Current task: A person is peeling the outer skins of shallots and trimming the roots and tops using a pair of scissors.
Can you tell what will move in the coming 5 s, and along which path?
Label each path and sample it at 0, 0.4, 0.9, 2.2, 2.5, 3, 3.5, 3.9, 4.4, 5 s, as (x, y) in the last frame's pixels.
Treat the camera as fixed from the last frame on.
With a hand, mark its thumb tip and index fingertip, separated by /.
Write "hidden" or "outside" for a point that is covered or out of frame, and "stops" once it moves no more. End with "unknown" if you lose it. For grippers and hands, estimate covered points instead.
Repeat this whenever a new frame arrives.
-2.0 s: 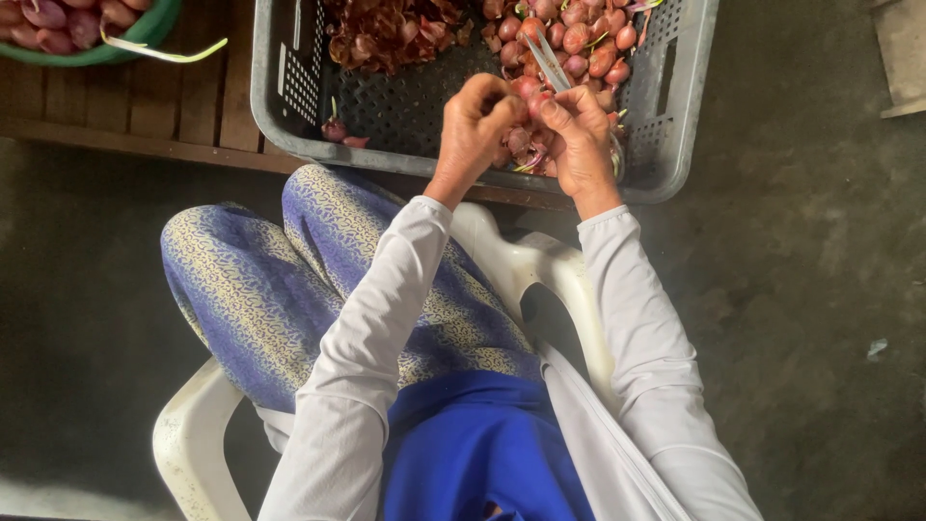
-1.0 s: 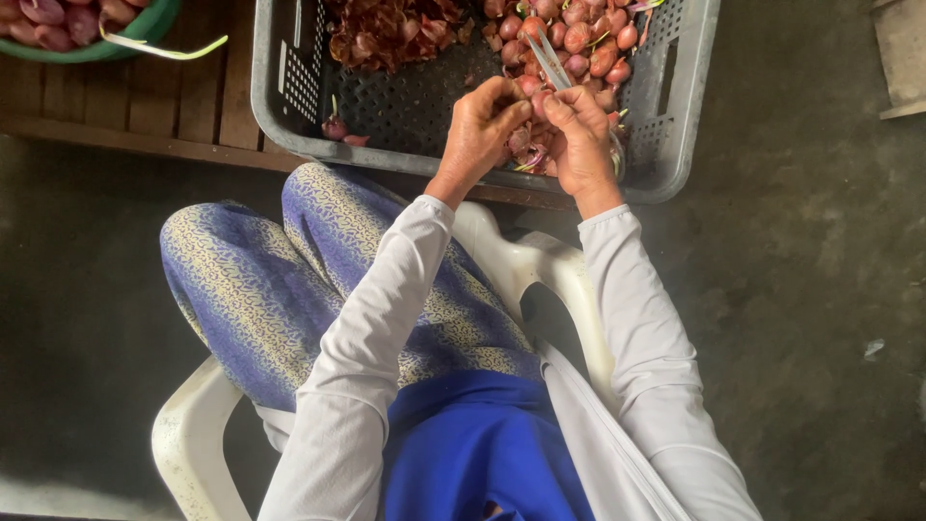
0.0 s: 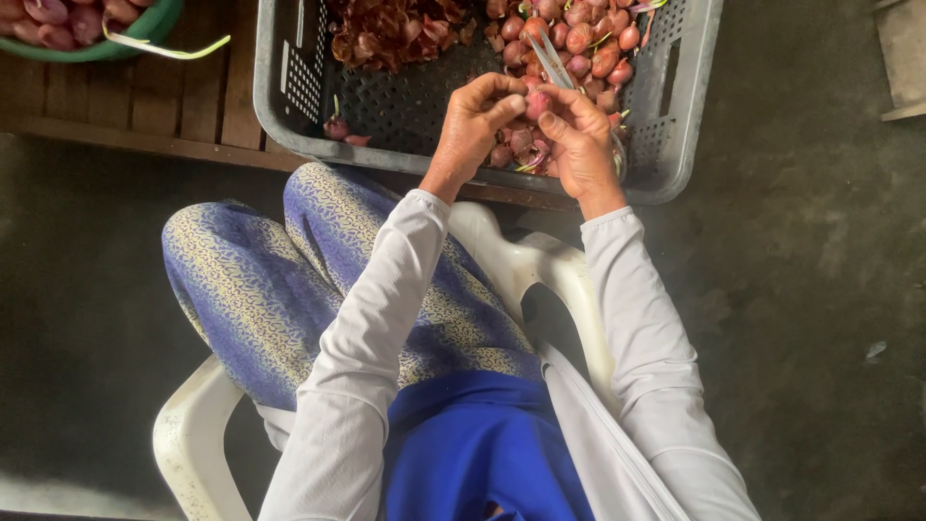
left hand: (523, 99)/(524, 96) (532, 101)/(525, 101) (514, 98)/(510, 111) (527, 101)/(517, 108) (522, 97)/(516, 108) (521, 106)/(515, 112) (530, 100)/(517, 107) (529, 108)/(530, 93) (521, 97)/(526, 97) (525, 111)/(526, 100)
right hand: (537, 115)/(539, 89) (538, 114)/(539, 90) (536, 116)/(535, 97) (538, 113)/(542, 95) (543, 110)/(543, 93) (550, 105)/(545, 93) (546, 108)/(538, 97) stops

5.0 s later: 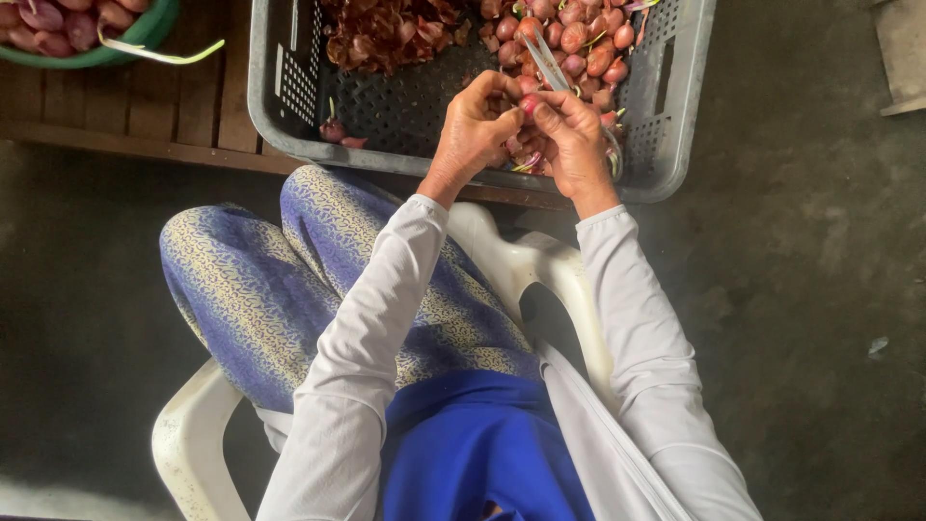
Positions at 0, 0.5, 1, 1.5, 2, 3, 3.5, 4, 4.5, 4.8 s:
left hand: (520, 110)/(521, 99) (517, 108)/(516, 113) (501, 86)/(516, 77) (501, 94)/(503, 104) (510, 98)/(512, 102) (509, 111)/(511, 113) (525, 114)/(519, 96) (531, 115)/(523, 106) (527, 116)/(526, 105) (534, 118)/(529, 96)
right hand: (539, 105)/(532, 102) (531, 110)/(532, 98) (552, 99)/(543, 87) (544, 104)/(535, 95) (541, 105)/(533, 97) (532, 110)/(529, 102) (543, 104)/(533, 95) (549, 99)/(541, 109) stops

